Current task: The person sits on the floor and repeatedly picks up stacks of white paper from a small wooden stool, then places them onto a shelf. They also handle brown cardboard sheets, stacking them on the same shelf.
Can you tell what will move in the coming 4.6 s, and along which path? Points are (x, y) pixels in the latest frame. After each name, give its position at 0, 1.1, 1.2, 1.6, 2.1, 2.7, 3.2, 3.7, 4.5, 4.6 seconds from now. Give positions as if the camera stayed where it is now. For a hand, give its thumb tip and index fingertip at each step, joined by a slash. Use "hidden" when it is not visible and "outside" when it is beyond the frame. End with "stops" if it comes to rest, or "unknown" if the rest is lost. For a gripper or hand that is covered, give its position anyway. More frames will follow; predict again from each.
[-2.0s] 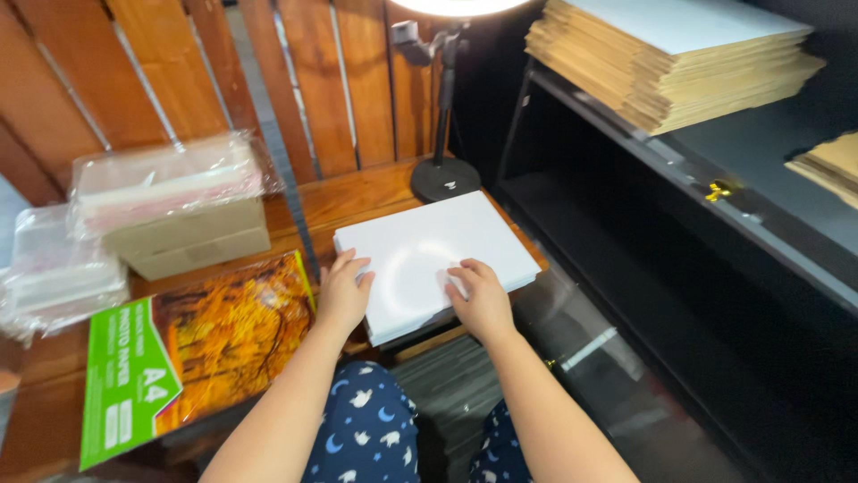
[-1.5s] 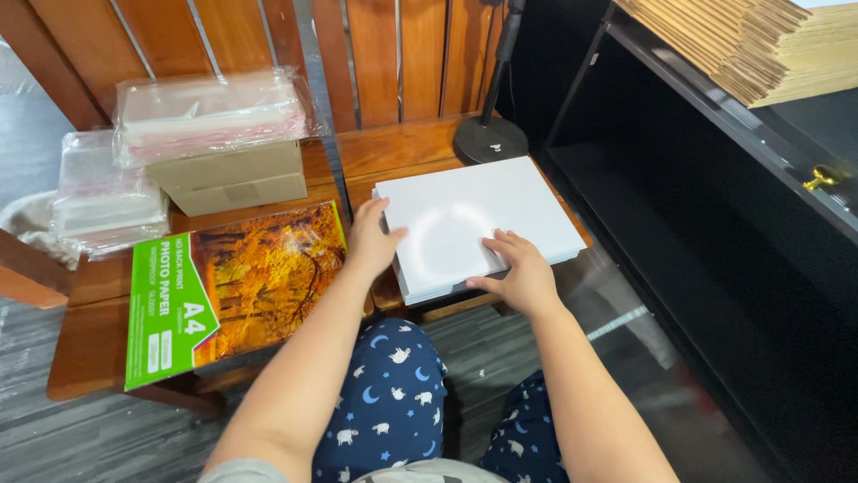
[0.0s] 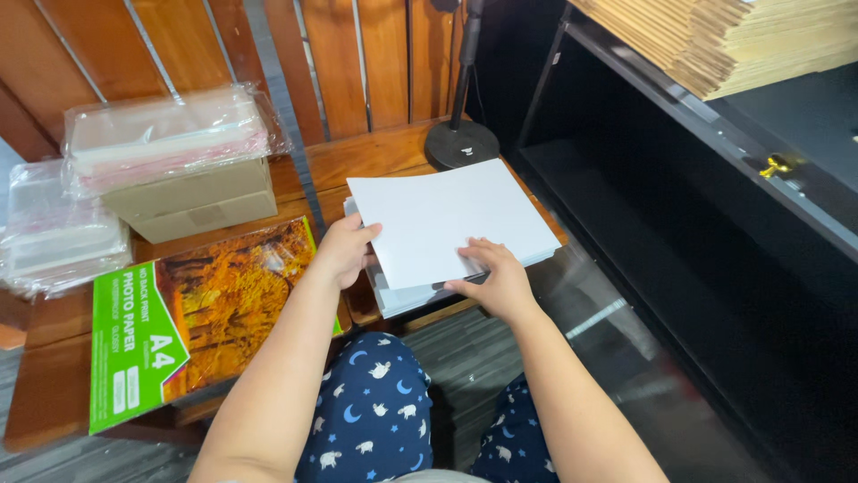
glossy white paper sheet: (449, 221) (458, 211) (461, 202) (532, 130) (707, 0) outside outside outside outside outside
left hand: (383, 223)/(376, 213) (380, 222)/(372, 193) (375, 223)/(368, 191) (407, 185)/(400, 126) (577, 32)/outside (624, 3)/outside outside outside outside outside
right hand: (446, 288)/(461, 251) (504, 246)/(537, 230) (511, 242)/(547, 219) (598, 192)/(657, 141) (771, 67)/(831, 25) (825, 9)/outside (734, 43)/(717, 33) (736, 20)/(736, 16) outside outside

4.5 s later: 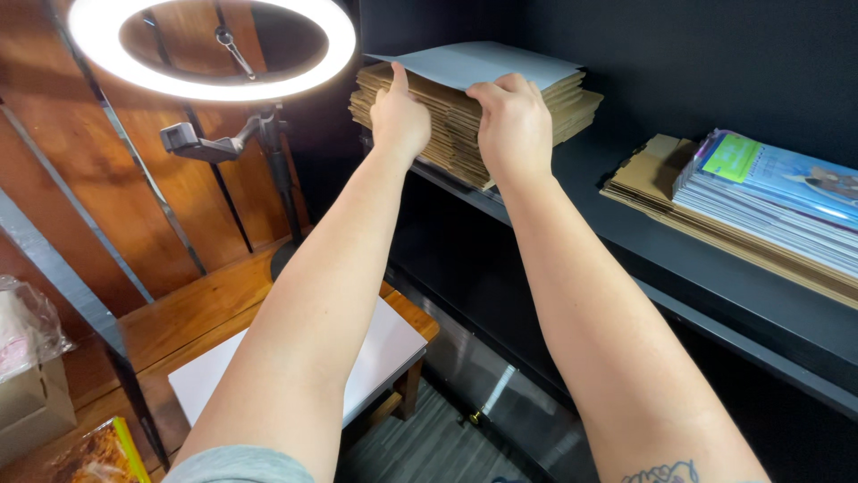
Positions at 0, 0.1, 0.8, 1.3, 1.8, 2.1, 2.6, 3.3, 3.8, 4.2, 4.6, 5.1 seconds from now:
glossy white paper sheet: (476, 63) (477, 61) (478, 86) stops
glossy white paper sheet: (365, 360) (365, 360) (365, 360) (365, 360) (365, 360) (365, 360) (365, 360) (365, 360) (306, 369) (302, 363) (297, 367) (303, 362)
left hand: (407, 113)/(393, 62) (400, 117)/(395, 63) (401, 137)/(399, 84) (276, 343)/(272, 315) (199, 432)/(174, 412) (201, 414)/(174, 398) (205, 387)/(175, 357) (202, 393)/(173, 364) (191, 376)/(169, 370) (223, 429)/(227, 419) (218, 431)/(193, 404) (215, 438)/(188, 408)
right hand: (498, 102)/(473, 89) (498, 103)/(472, 90) (487, 128)/(467, 113) (386, 297)/(379, 294) (327, 397)/(324, 385) (317, 406)/(323, 389) (315, 409)/(323, 389) (315, 409)/(324, 389) (316, 411)/(325, 390) (284, 448)/(300, 454) (271, 440)/(265, 452) (378, 358)/(378, 359)

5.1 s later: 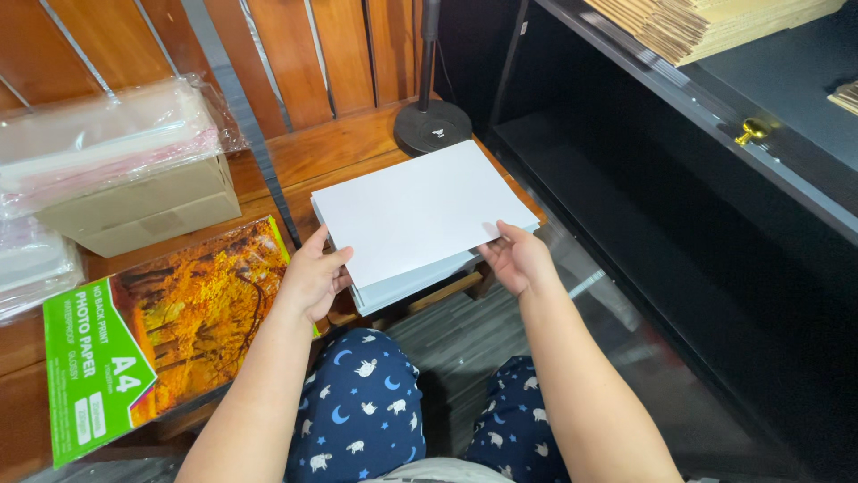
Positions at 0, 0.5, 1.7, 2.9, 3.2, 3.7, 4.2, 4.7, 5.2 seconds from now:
glossy white paper sheet: (424, 211) (423, 215) (503, 138) outside outside outside outside outside outside
left hand: (354, 247)/(331, 221) (349, 253)/(323, 222) (377, 185)/(373, 164) outside outside (600, 11)/outside (527, 86)/(523, 61) (506, 114)/(508, 93) (451, 174)/(449, 157)
right hand: (498, 221)/(493, 225) (505, 227)/(516, 211) (521, 230)/(581, 163) (682, 24)/outside outside outside outside outside (587, 67)/(578, 66)

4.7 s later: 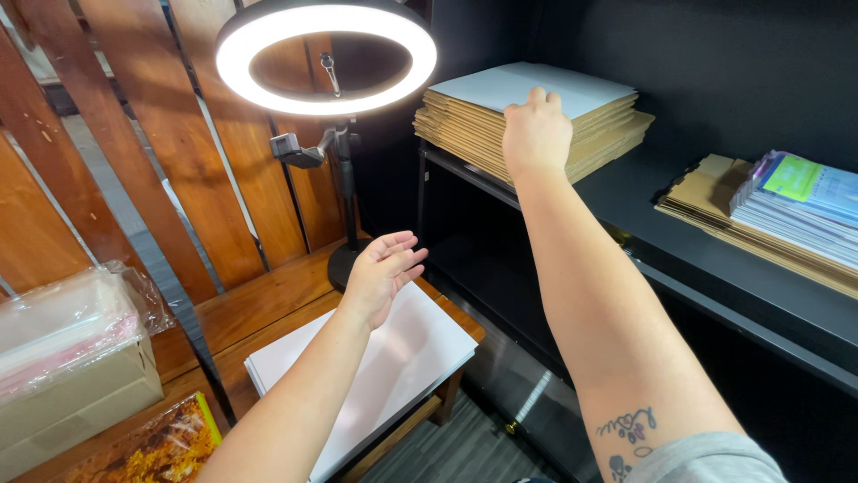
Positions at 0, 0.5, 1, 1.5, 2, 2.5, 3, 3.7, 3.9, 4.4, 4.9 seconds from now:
glossy white paper sheet: (531, 89) (539, 112) stops
glossy white paper sheet: (382, 372) (382, 372) (382, 372) (382, 372) (382, 372) (382, 372) (327, 396) (341, 391) (344, 394) (329, 399) (319, 390)
left hand: (412, 253)/(411, 235) (378, 307)/(374, 291) (280, 387)/(251, 366) (289, 391)/(259, 345) (284, 389)/(254, 349) (285, 390)/(253, 343) (285, 367)/(248, 333) (386, 383)/(362, 352) (400, 378)/(385, 351) (373, 399)/(381, 377) (267, 392)/(257, 383)
right hand: (519, 119)/(517, 131) (467, 210)/(460, 210) (431, 352)/(446, 331) (429, 356)/(460, 334) (422, 353)/(463, 330) (424, 354)/(464, 323) (434, 341)/(473, 312) (437, 356)/(441, 341) (431, 350)/(435, 331) (390, 367)/(423, 345) (392, 368)/(420, 347)

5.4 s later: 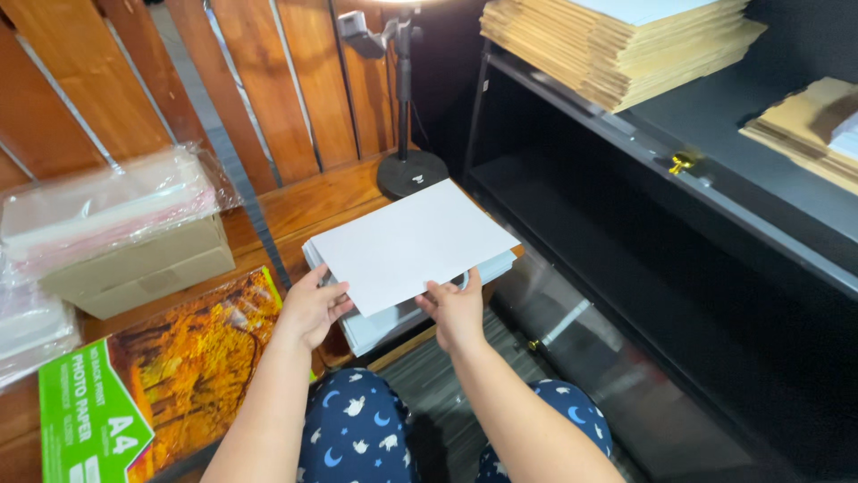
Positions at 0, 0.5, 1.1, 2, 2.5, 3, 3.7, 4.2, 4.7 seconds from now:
glossy white paper sheet: (413, 244) (420, 232) (622, 59) (657, 6) (651, 2) outside outside outside outside
left hand: (350, 285)/(325, 266) (350, 297)/(313, 272) (505, 145)/(461, 95) (583, 53)/(527, 32) (548, 24)/(515, 7) (558, 8)/outside outside outside outside
right hand: (433, 284)/(473, 271) (455, 287)/(501, 251) (650, 149)/(714, 107) (660, 60)/(694, 74) (650, 65)/(690, 62) (668, 44)/(712, 21) (677, 9)/outside (653, 4)/(680, 9) (633, 24)/(662, 22)

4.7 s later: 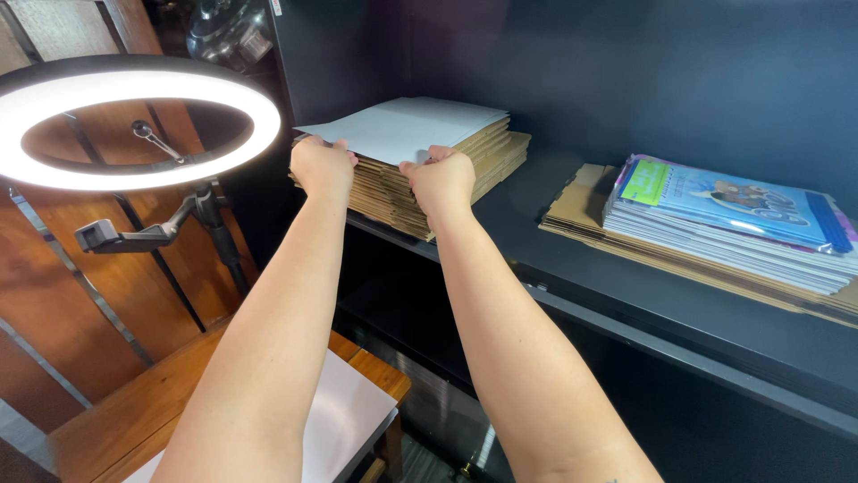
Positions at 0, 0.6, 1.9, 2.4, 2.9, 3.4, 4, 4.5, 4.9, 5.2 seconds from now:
glossy white paper sheet: (338, 420) (338, 420) (338, 420) (338, 420) (304, 425) (301, 425) (299, 425) (294, 427) (289, 427) (287, 430)
left hand: (340, 143)/(334, 146) (339, 197)/(317, 185) outside outside outside outside/(115, 481) outside outside outside outside
right hand: (409, 167)/(437, 158) (407, 188)/(416, 165) outside/(292, 466) outside/(291, 471) outside/(290, 474) outside/(290, 476) outside/(292, 474) outside outside (336, 473)/(342, 464)

